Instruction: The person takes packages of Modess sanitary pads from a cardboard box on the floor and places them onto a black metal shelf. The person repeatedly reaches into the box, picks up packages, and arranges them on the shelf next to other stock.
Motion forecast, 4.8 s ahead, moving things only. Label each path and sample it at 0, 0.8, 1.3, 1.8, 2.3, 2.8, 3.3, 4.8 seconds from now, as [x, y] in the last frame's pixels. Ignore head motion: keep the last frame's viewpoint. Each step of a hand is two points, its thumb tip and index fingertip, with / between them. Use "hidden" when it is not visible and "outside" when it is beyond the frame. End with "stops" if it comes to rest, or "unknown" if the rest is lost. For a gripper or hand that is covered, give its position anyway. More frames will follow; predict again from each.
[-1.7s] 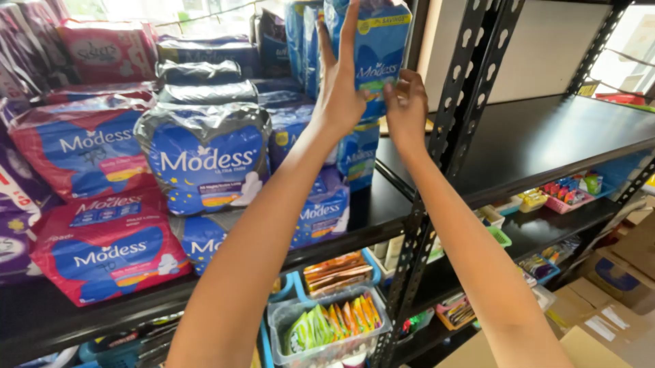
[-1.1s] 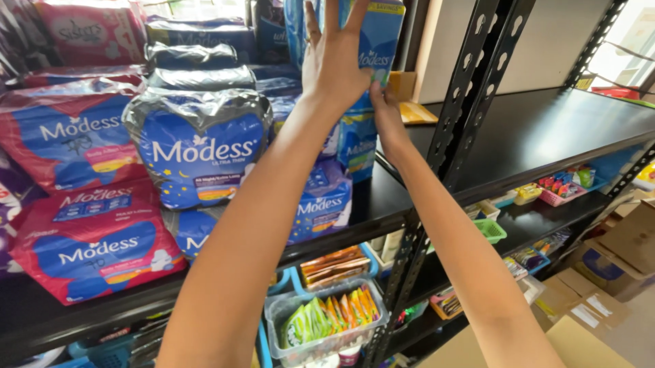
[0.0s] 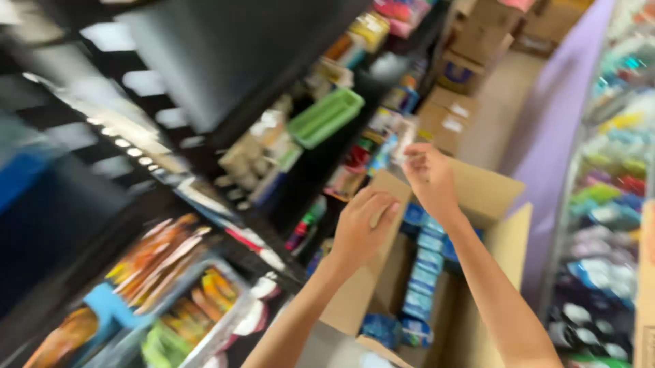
large blue Modess '+1 more pad' pack: hidden [449, 256] [451, 245] [388, 250] [366, 264] [358, 244] [308, 269] outside
blue Modess pack with yellow savings strip: [413, 216] [413, 216] [413, 216] [400, 224] [403, 230] [435, 194] [412, 222] outside
left hand: [398, 211]/[395, 205] [405, 273]/[405, 264] [417, 254]/[407, 241] [385, 258]/[371, 246] [360, 278]/[341, 261] [351, 266]/[332, 242] [296, 342]/[250, 284] outside
right hand: [408, 165]/[412, 151] [448, 270]/[447, 250] [459, 240]/[463, 233] [408, 224]/[413, 218] [405, 240]/[411, 217] [454, 182]/[451, 165] [437, 209]/[391, 117] [101, 181]/[38, 103]

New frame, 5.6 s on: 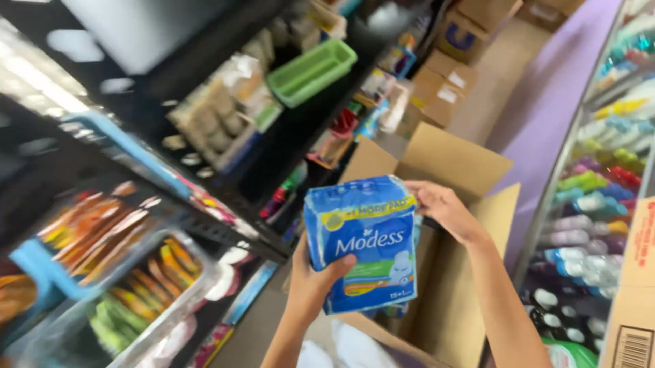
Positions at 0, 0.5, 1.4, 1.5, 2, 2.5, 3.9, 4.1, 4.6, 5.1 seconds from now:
large blue Modess '+1 more pad' pack: [362, 243] [382, 215] [363, 221] [360, 222] [340, 234] [332, 234] outside outside outside outside
small wide blue Modess pack: [396, 276] [396, 276] [396, 276] [396, 276] [394, 277] [421, 208] hidden hidden hidden hidden
narrow blue Modess '8+2 pads free' pack: hidden hidden [419, 215] [409, 217] [394, 211] hidden hidden hidden hidden hidden
left hand: [351, 258]/[332, 225] [382, 223]/[363, 207] [365, 229]/[342, 213] [363, 232]/[340, 217] [343, 244]/[319, 232] [332, 244]/[307, 230] outside outside outside outside
right hand: [419, 199]/[404, 191] [385, 283]/[382, 271] [411, 261]/[410, 257] [404, 268]/[406, 263] [389, 300]/[395, 282] [432, 225]/[405, 205] unknown

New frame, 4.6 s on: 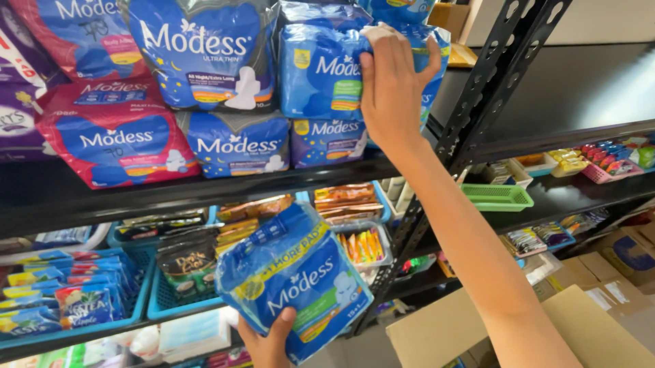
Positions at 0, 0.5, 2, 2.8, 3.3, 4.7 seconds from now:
large blue Modess '+1 more pad' pack: [295, 283] [303, 287] [436, 294] [469, 333] [449, 327] [300, 310]
small wide blue Modess pack: [333, 72] [322, 74] [233, 99] stops
narrow blue Modess '8+2 pads free' pack: hidden hidden hidden outside outside [393, 270]
left hand: [291, 310]/[262, 285] [299, 311]/[272, 284] [422, 306]/[402, 276] [472, 336]/[451, 314] [452, 330]/[428, 311] [279, 312]/[307, 279]
right hand: [367, 54]/[365, 35] [299, 130]/[319, 41] [469, 311]/[489, 259] outside outside [420, 286]/[420, 216]

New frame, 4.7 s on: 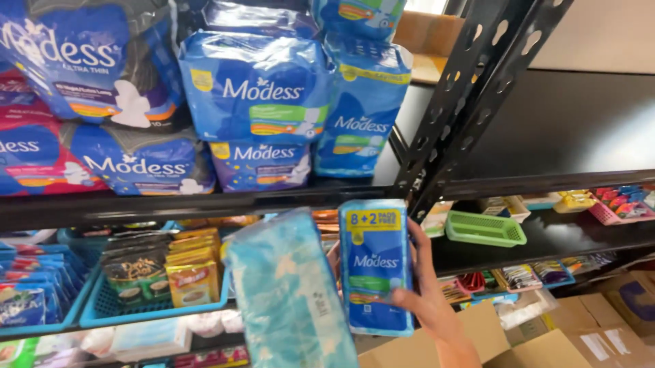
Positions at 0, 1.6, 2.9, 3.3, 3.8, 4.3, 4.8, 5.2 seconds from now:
large blue Modess '+1 more pad' pack: [290, 296] [325, 289] hidden [404, 347] [438, 356] [475, 330] [487, 315] [474, 299]
narrow blue Modess '8+2 pads free' pack: [376, 268] [420, 302] outside outside outside outside outside outside
left hand: [270, 296]/[299, 268] [315, 295]/[304, 252] unknown
right hand: [397, 285]/[407, 222] [428, 323]/[454, 279] outside outside outside outside outside outside

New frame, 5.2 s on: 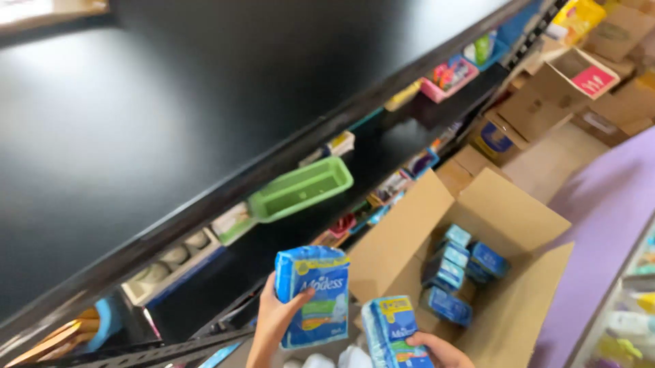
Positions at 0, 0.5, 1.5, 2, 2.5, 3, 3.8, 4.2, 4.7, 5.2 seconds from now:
large blue Modess '+1 more pad' pack: [313, 296] [285, 305] [200, 280] outside outside outside outside stops
narrow blue Modess '8+2 pads free' pack: [397, 333] [420, 273] [433, 65] [104, 10] outside outside outside outside outside outside
left hand: [310, 292]/[295, 273] [276, 309]/[256, 276] outside/[80, 309] outside outside outside outside outside outside outside
right hand: [411, 339]/[396, 335] [432, 275]/[423, 264] [479, 81]/[458, 29] [171, 37]/outside outside outside unknown

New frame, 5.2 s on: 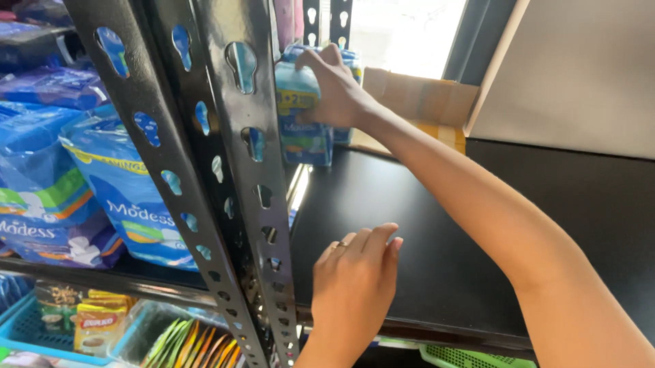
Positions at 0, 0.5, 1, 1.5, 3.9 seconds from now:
narrow blue Modess '8+2 pads free' pack: [304, 114] [338, 117] hidden hidden hidden
left hand: [398, 241]/[393, 230] [514, 321]/[518, 311] outside outside outside
right hand: [302, 123]/[298, 67] [481, 188]/[481, 152] outside outside outside

